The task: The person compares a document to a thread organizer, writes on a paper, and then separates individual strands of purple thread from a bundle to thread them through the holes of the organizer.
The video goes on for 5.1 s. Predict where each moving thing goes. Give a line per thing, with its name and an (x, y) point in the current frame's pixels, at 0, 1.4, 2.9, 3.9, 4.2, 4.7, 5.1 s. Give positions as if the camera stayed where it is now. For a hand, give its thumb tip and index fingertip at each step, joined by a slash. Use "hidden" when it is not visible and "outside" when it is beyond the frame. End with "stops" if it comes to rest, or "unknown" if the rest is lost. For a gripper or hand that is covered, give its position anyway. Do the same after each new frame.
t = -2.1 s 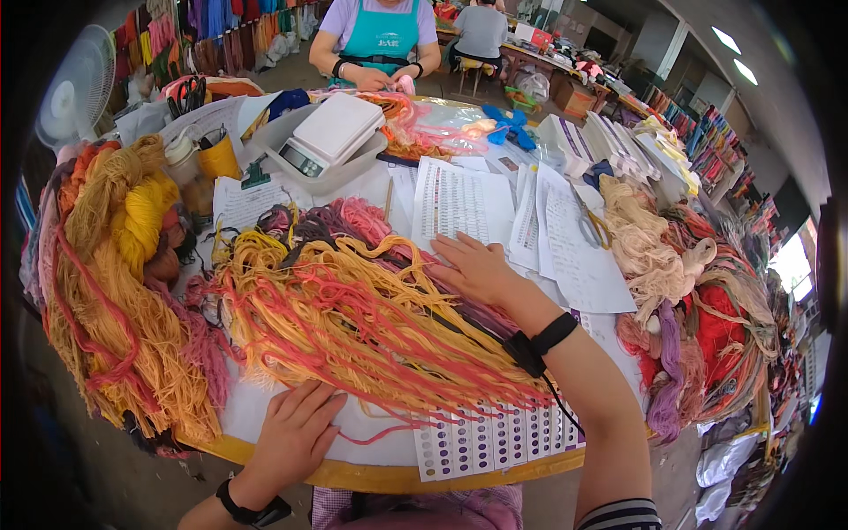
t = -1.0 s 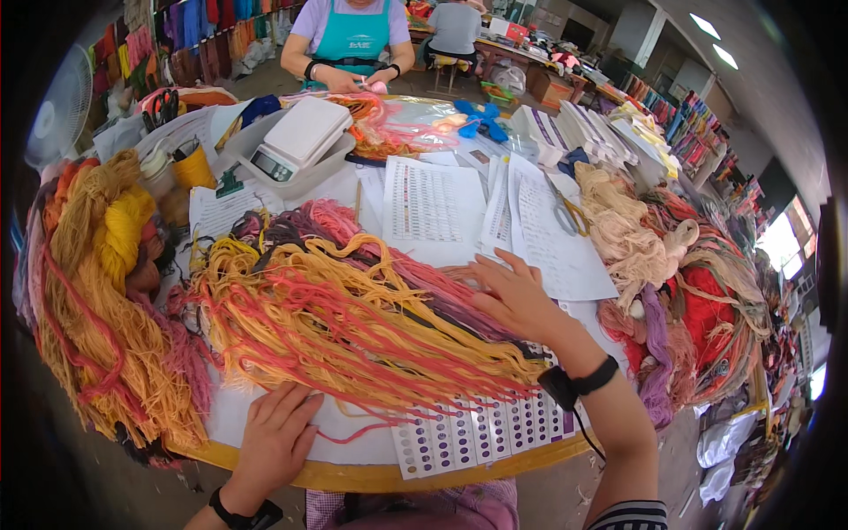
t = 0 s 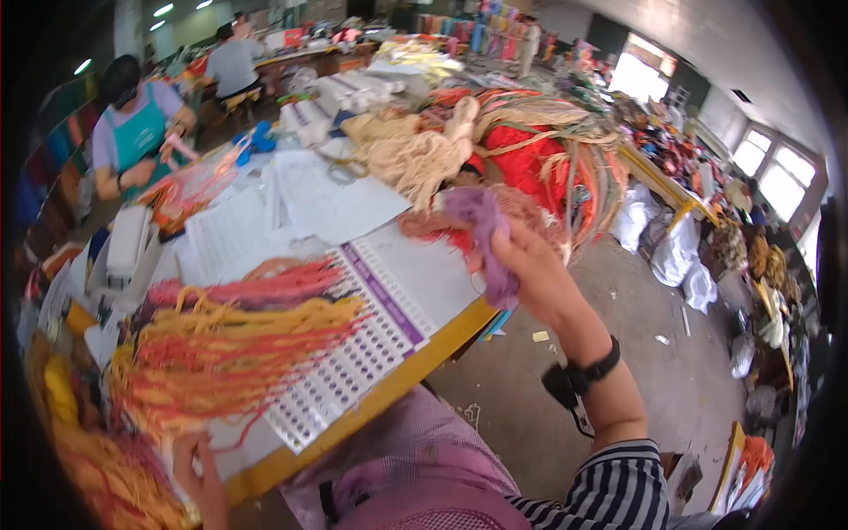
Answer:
purple thread bundle: (485, 236) (213, 488) (219, 426) (241, 508) (245, 500) (235, 478) (223, 474)
left hand: (205, 449)/(203, 439) (247, 478)/(250, 476) (260, 390)/(289, 377) (266, 447)/(293, 415) (249, 436)/(286, 418) (254, 429)/(282, 411) (253, 433)/(265, 421)
right hand: (491, 239)/(475, 230) (317, 380)/(319, 388) (297, 381)/(294, 389) (319, 451)/(320, 447) (302, 431)/(298, 433) (291, 434)/(284, 434) (293, 438)/(287, 435)

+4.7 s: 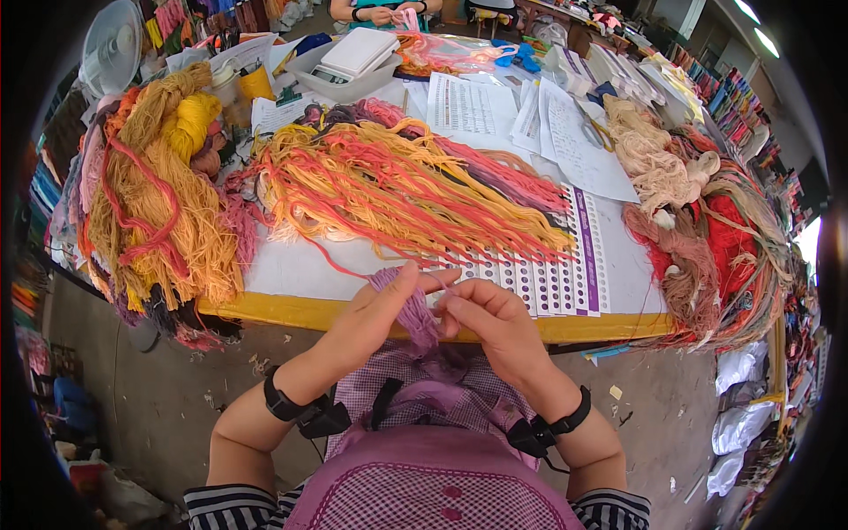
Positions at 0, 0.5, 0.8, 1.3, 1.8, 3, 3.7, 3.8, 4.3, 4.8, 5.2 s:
purple thread bundle: (411, 307) (396, 297) (396, 288) (267, 349) (246, 398) (262, 306) (361, 279) (363, 272) (372, 263) (344, 275) (358, 276)
purple thread strand: hidden hidden hidden (602, 332) (658, 335) (636, 389) (435, 279) (438, 277) (434, 270) stops
left hand: (420, 276)/(450, 279) (416, 279)/(432, 276) (427, 295)/(438, 295) (146, 301)/(145, 313) (136, 331)/(140, 340) (318, 294)/(330, 287) (413, 272)/(424, 281) (420, 269)/(428, 276) (426, 271)/(427, 277) (391, 259)/(396, 263) (409, 268)/(411, 270)
right hand: (452, 305)/(440, 301) (449, 309)/(441, 304) (457, 302)/(451, 303) (655, 297)/(653, 302) (684, 299)/(689, 302) (714, 316)/(713, 320) (439, 290)/(445, 274) (439, 291)/(447, 276) (437, 287)/(444, 275) (437, 288)/(444, 272) (428, 295)/(449, 253)

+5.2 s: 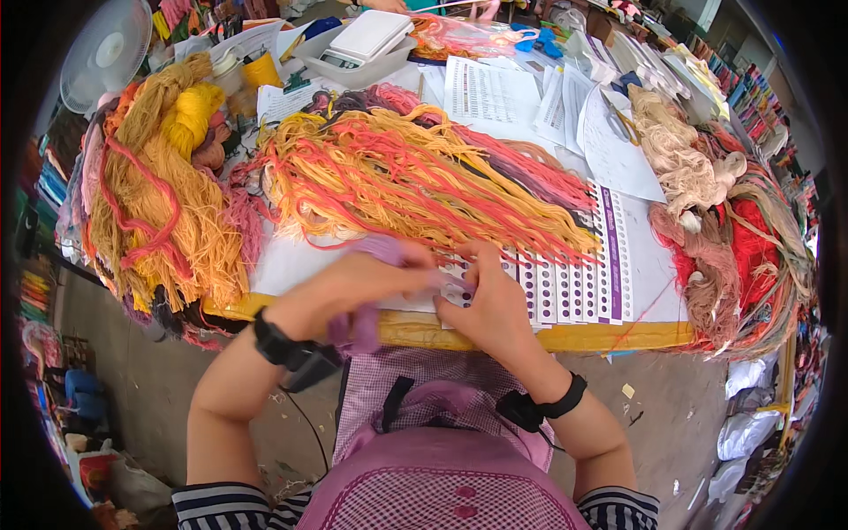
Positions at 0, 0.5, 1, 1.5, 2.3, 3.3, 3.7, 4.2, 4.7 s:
purple thread bundle: (370, 278) (237, 244) (379, 310) (396, 309) (391, 294) (382, 300) (352, 322) (401, 311) (368, 342)
purple thread strand: (448, 281) (324, 205) (314, 207) stops
left hand: (423, 271)/(426, 272) (228, 127)/(221, 145) (348, 214)/(412, 237) (415, 280)/(446, 283) (424, 284)/(449, 272) (417, 283)/(450, 286) (359, 300)/(382, 326) (449, 316)/(468, 302) (323, 273)/(324, 290)
right hand: (444, 299)/(467, 254) (433, 297)/(459, 256) (410, 303)/(404, 300) (465, 305)/(452, 300) (452, 303)/(443, 296) (459, 313)/(447, 310) (514, 320)/(488, 341) (489, 337)/(461, 332) (532, 351)/(528, 353)

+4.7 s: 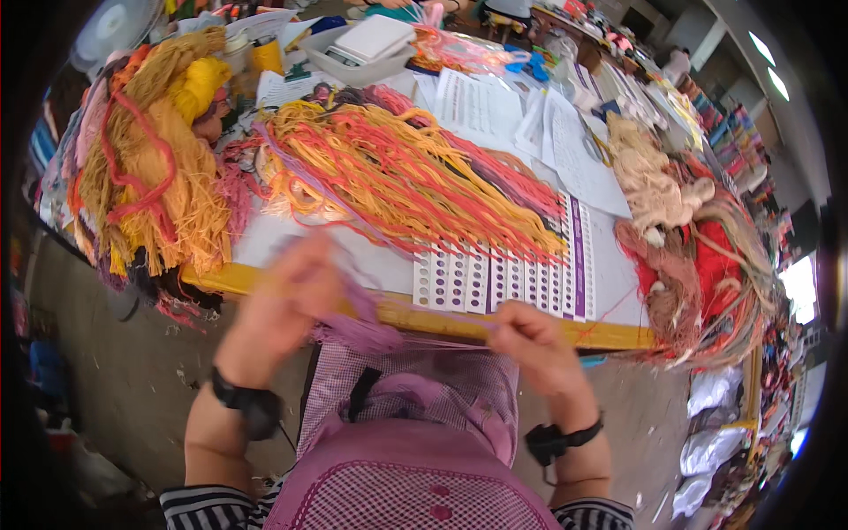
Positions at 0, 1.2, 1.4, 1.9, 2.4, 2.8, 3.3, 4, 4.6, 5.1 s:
purple thread bundle: (347, 311) (313, 259) (382, 270) (399, 245) (363, 269) (337, 259) (194, 219) (395, 275) (391, 280) (352, 309)
purple thread strand: (450, 325) (553, 329) (541, 330) (459, 266) (431, 252) (421, 248) (324, 194) stops
left hand: (312, 241)/(311, 257) (342, 233)/(352, 254) (421, 257)/(427, 272) (440, 258)/(439, 264) (394, 230)/(406, 234) (398, 242)/(384, 245) (206, 114)/(214, 118) (425, 245)/(457, 242) (418, 241)/(443, 253) (324, 209)/(330, 236)
right hand: (502, 330)/(497, 334) (539, 283)/(538, 284) (457, 265)/(457, 265) (444, 280)/(454, 268) (440, 284)/(450, 265) (440, 289)/(460, 248) (432, 310)/(451, 255) (462, 283)/(449, 281) (442, 288)/(425, 277) (509, 290)/(502, 318)

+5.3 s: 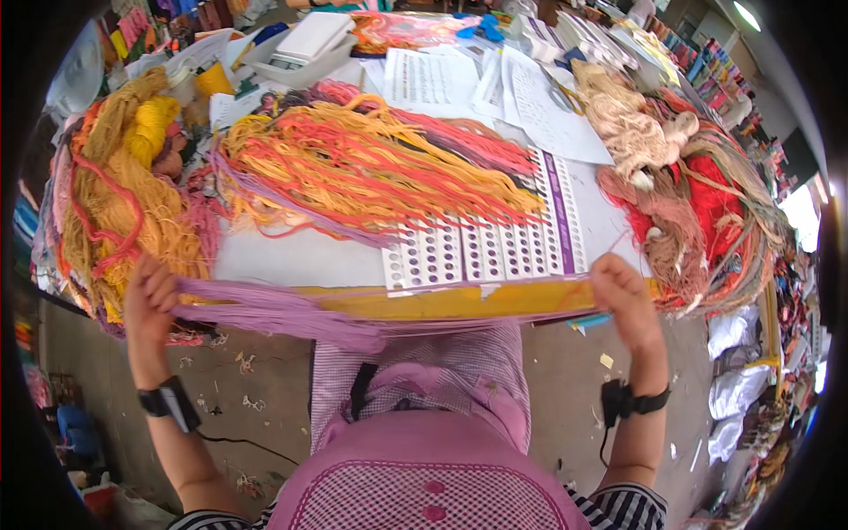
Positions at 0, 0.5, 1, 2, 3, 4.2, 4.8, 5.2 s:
purple thread bundle: (272, 313) (199, 372) (325, 259) (360, 268) (267, 237) (353, 263) (269, 317) (259, 356)
purple thread strand: (543, 291) (656, 311) (469, 259) (434, 240) (298, 207) stops
purple thread strand: hidden hidden hidden hidden hidden hidden (529, 307) (621, 303)
left hand: (145, 253)/(144, 274) (94, 307)/(105, 315) (369, 231)/(386, 244) (395, 222)/(411, 224) (236, 155)/(301, 165) (398, 263)/(404, 256) (173, 250)/(169, 276) (100, 306)/(106, 309)
right hand: (596, 278)/(594, 281) (710, 302)/(710, 306) (470, 249)/(463, 250) (434, 268)/(451, 229) (416, 269)/(425, 243) (418, 272)/(409, 269) (583, 279)/(578, 282) (702, 286)/(703, 287)

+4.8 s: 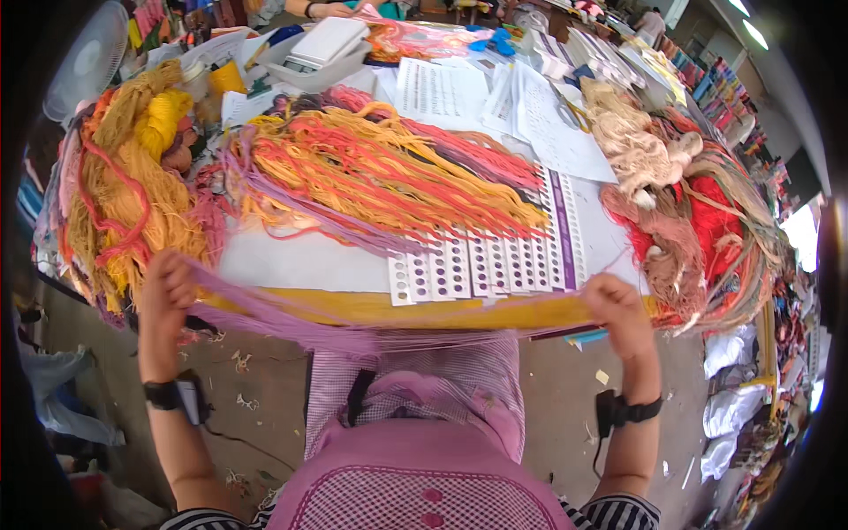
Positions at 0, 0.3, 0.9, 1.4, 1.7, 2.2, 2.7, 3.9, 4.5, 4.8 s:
purple thread bundle: (272, 315) (257, 353) (333, 241) (378, 278) (388, 249) (401, 238) (368, 279) (391, 281) (366, 260) (369, 258)
purple thread strand: (530, 318) (619, 319) (576, 274) (510, 244) (491, 246) (482, 241) (467, 221) (324, 187) stops
left hand: (180, 241)/(175, 267) (101, 292)/(107, 294) (404, 253)/(403, 245) (427, 301)/(426, 298) (443, 257)/(448, 259) (457, 247)/(458, 255) (429, 221)/(442, 229) (396, 213)/(433, 232) (411, 251)/(423, 252) (413, 257)/(421, 261)
right hand: (583, 293)/(579, 296) (701, 305)/(702, 307) (583, 249)/(580, 252) (488, 254)/(488, 248) (470, 252)/(471, 248) (462, 263)/(472, 253) (455, 274)/(473, 241) (418, 271)/(411, 271) (449, 263)/(438, 273) (437, 273)/(430, 274)

